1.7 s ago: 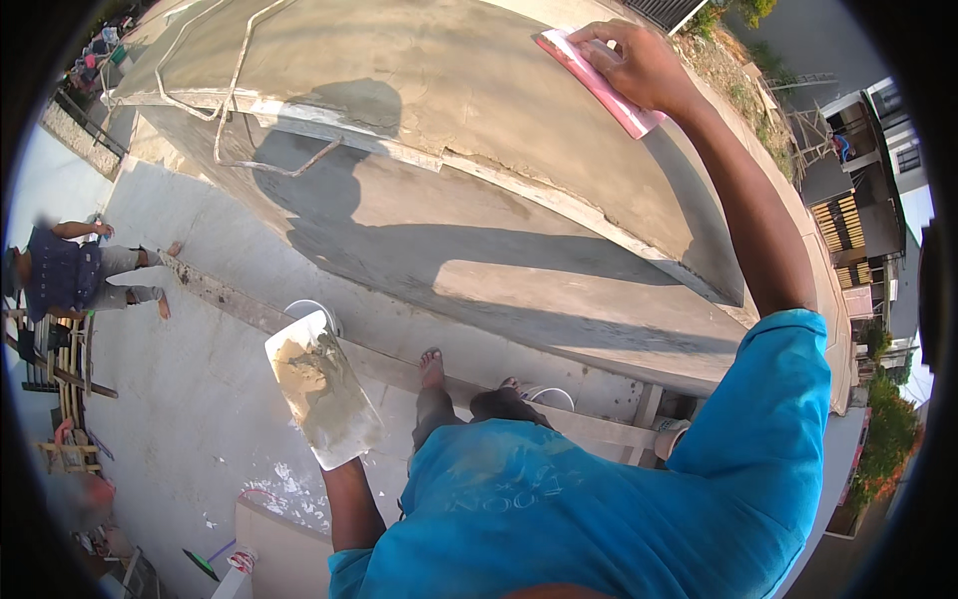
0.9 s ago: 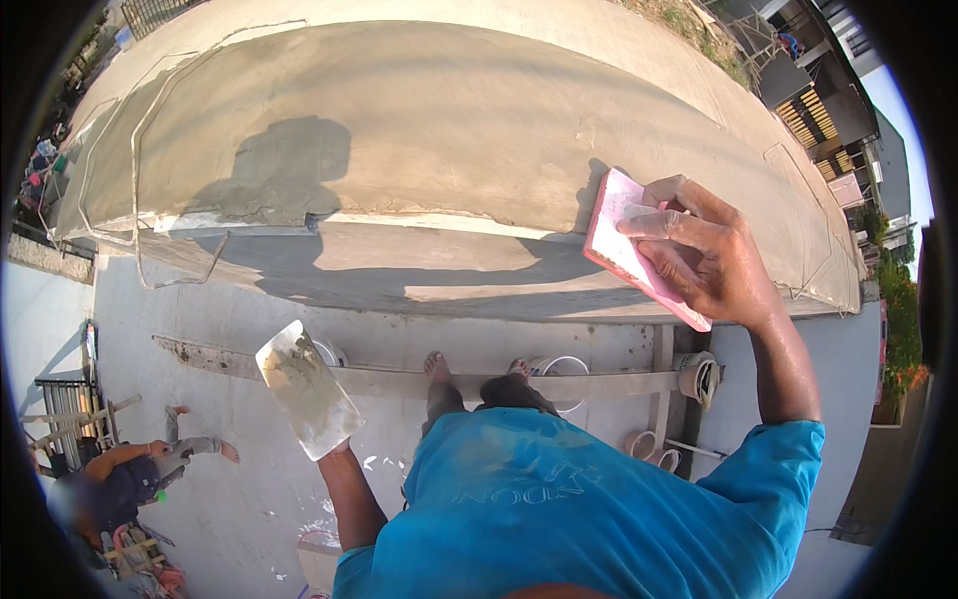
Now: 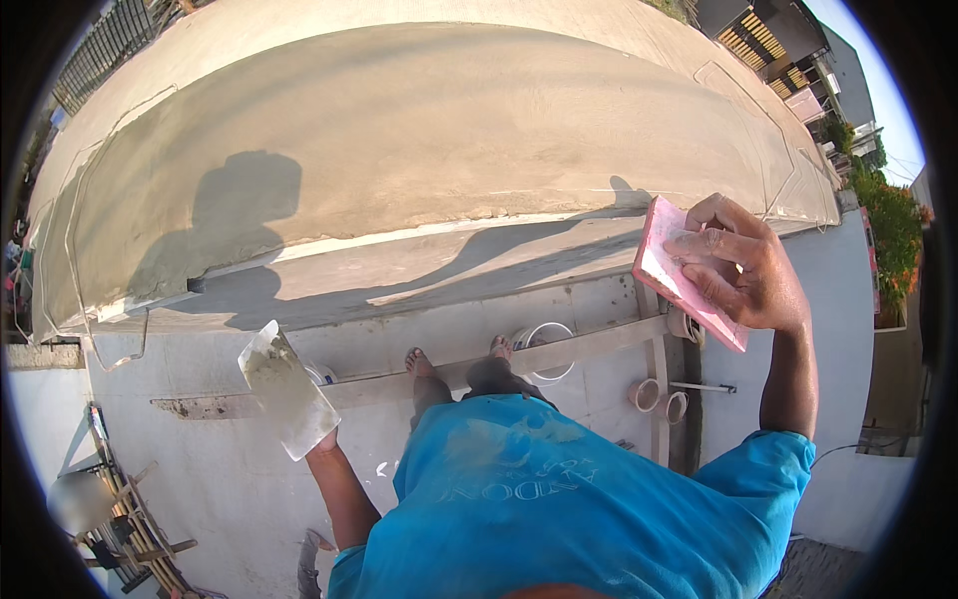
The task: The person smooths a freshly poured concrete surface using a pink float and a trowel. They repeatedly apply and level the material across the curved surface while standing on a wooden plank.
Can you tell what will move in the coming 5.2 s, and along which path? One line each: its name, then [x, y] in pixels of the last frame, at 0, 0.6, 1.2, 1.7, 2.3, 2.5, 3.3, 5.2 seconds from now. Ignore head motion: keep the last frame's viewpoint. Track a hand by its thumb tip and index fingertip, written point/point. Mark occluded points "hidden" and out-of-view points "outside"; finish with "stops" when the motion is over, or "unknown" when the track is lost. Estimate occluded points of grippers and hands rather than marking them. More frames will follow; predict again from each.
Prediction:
pink float: [684, 274] [795, 145] [739, 388] [747, 328] [736, 281] [734, 281] [779, 291] [763, 158]
metal trowel with mortar: [289, 389] [307, 394] [382, 350] [490, 339] [479, 362] [472, 365] [455, 368] [445, 386]
bent rebar clamp: [771, 123] [771, 123] [771, 123] [771, 123] [817, 212] [815, 199] [743, 163] [743, 163]
left hand: [273, 404]/[279, 379] [288, 401]/[299, 371] [377, 323]/[388, 305] [487, 305]/[501, 297] [466, 339]/[472, 322] [460, 342]/[466, 324] [443, 334]/[448, 316] [426, 360]/[429, 341]
right hand: [693, 263]/[681, 235] [811, 125]/[802, 113] [754, 387]/[750, 373] [776, 329]/[757, 281] [750, 265]/[742, 226] [745, 267]/[744, 226] [784, 277]/[789, 231] [762, 142]/[758, 132]

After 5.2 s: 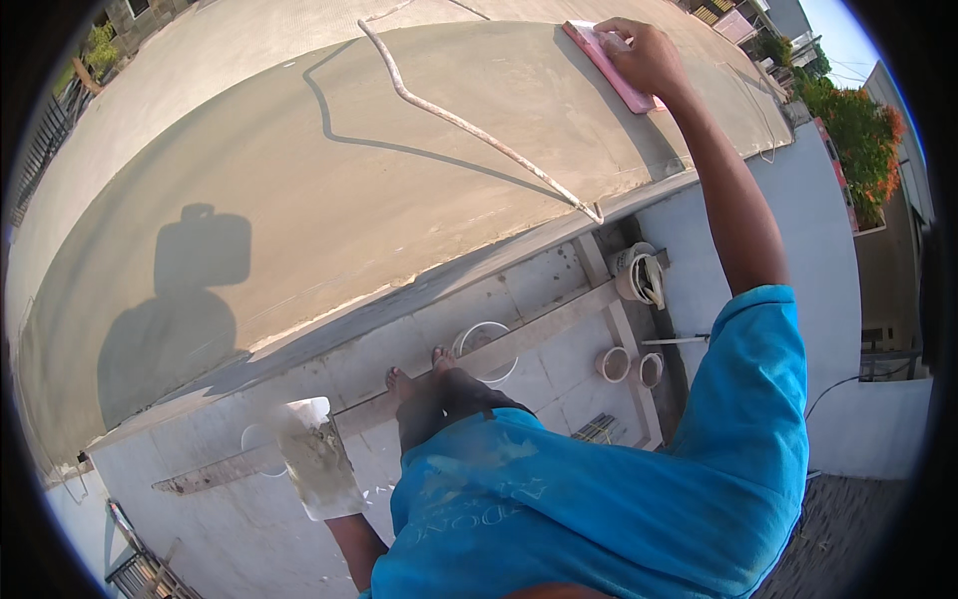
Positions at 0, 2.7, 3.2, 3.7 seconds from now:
pink float: [609, 67] [647, 183] [588, 109] [553, 129]
right hand: [597, 46]/[589, 35] [625, 157]/[602, 145] [613, 121]/[598, 107] [589, 121]/[577, 108]

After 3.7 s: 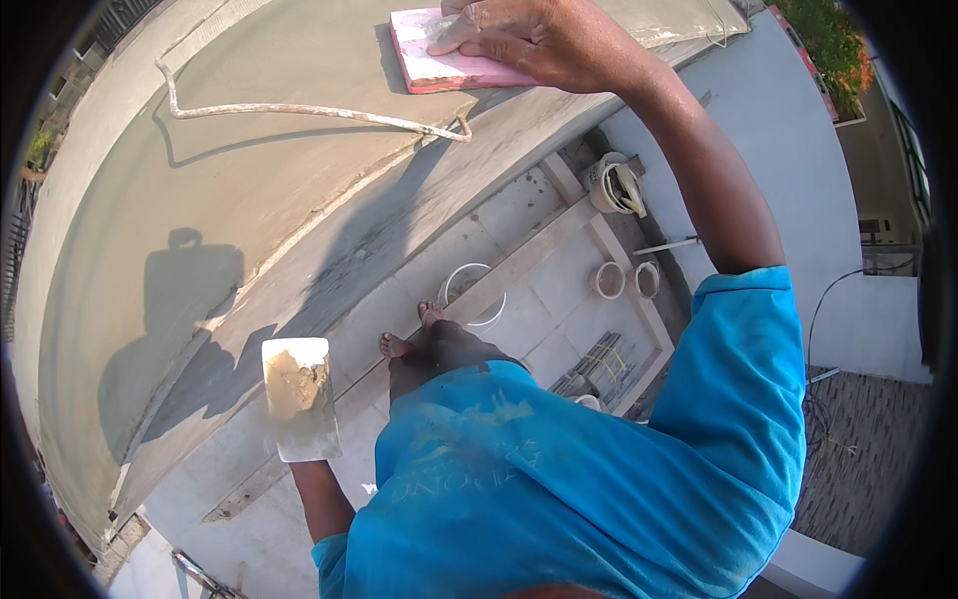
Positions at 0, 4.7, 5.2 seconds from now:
pink float: [457, 52] [442, 80] [463, 60]
right hand: [498, 34]/[482, 23] [493, 53]/[466, 56] [511, 42]/[484, 35]

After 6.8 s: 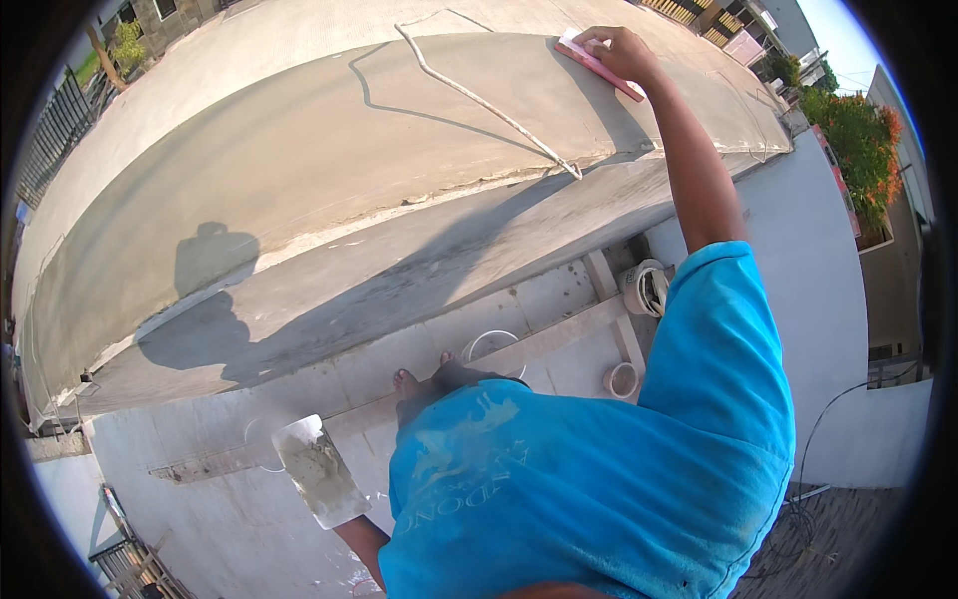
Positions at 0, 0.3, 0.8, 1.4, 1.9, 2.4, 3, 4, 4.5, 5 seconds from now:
pink float: [597, 66] [658, 140] [643, 112] [671, 95] [643, 106] [662, 133] [619, 374] [621, 412] [679, 383] [771, 270]
right hand: [589, 45]/[574, 36] [657, 110]/[650, 100] [636, 83]/[632, 75] [669, 82]/[667, 76] [656, 91]/[649, 80] [665, 121]/[654, 107] [635, 368]/[628, 352] [636, 415]/[632, 399] [691, 389]/[686, 372] [780, 267]/[770, 252]

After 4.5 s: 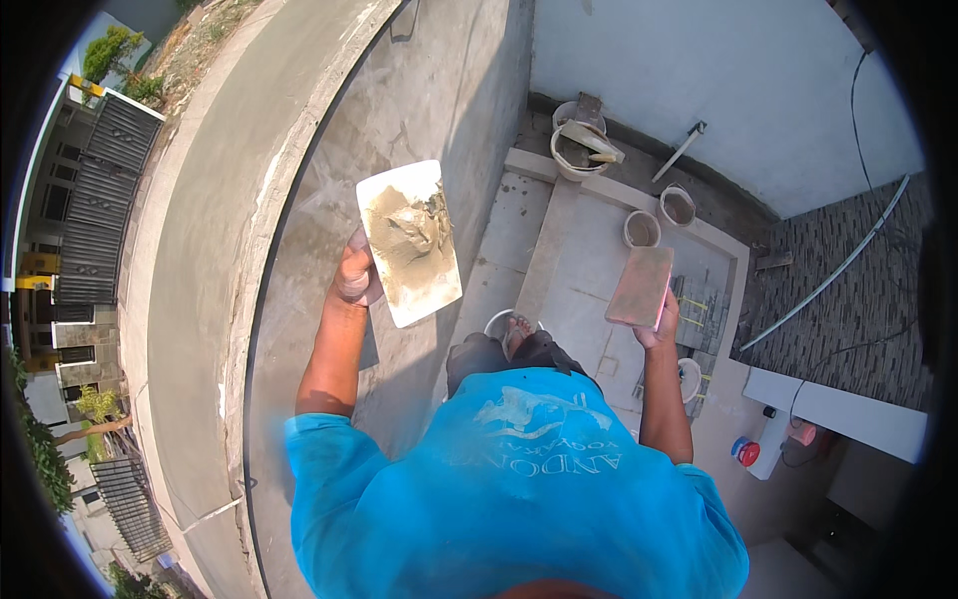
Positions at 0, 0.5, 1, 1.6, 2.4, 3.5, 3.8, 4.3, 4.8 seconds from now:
pink float: [641, 288] [605, 103] [278, 53] [290, 31] [341, 13] [203, 204] [228, 220] [223, 170] [248, 205]
metal trowel with mortar: hidden [427, 245] [405, 318] [455, 388] [493, 378] [453, 371] [461, 390] [426, 374] [441, 389]
right hand: [660, 281]/[641, 267] [614, 87]/[585, 74] [266, 46]/[272, 33] [260, 43]/[261, 38] [335, 26]/[314, 28] [185, 212]/[174, 201] [207, 215]/[192, 206] [192, 197]/[182, 185] [242, 216]/[218, 211]

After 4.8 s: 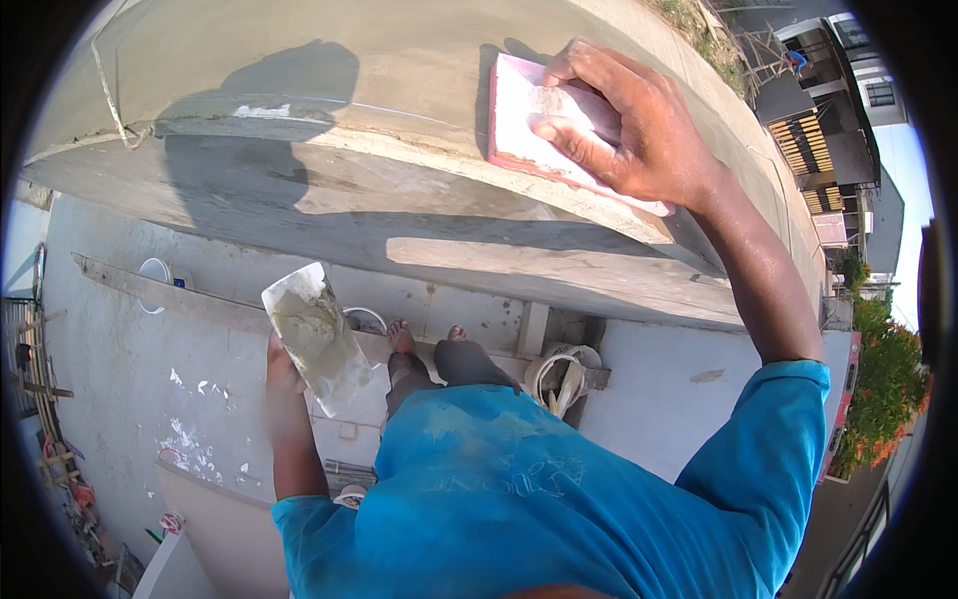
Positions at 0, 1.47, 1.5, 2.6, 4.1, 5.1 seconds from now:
pink float: [569, 138] [479, 167] [536, 176] [734, 191] [701, 146] [587, 415]
metal trowel with mortar: [317, 337] [310, 342] [307, 342] [293, 347] [360, 289] [613, 339]
left hand: [296, 334]/[311, 301] [281, 346]/[299, 310] [281, 348]/[299, 311] [270, 313]/[303, 273] [312, 258]/[390, 242] [617, 314]/[622, 327]
right hand: [558, 129]/[565, 84] [458, 155]/[466, 104] [527, 155]/[533, 113] [730, 160]/[736, 151] [704, 129]/[714, 124] [597, 416]/[589, 403]

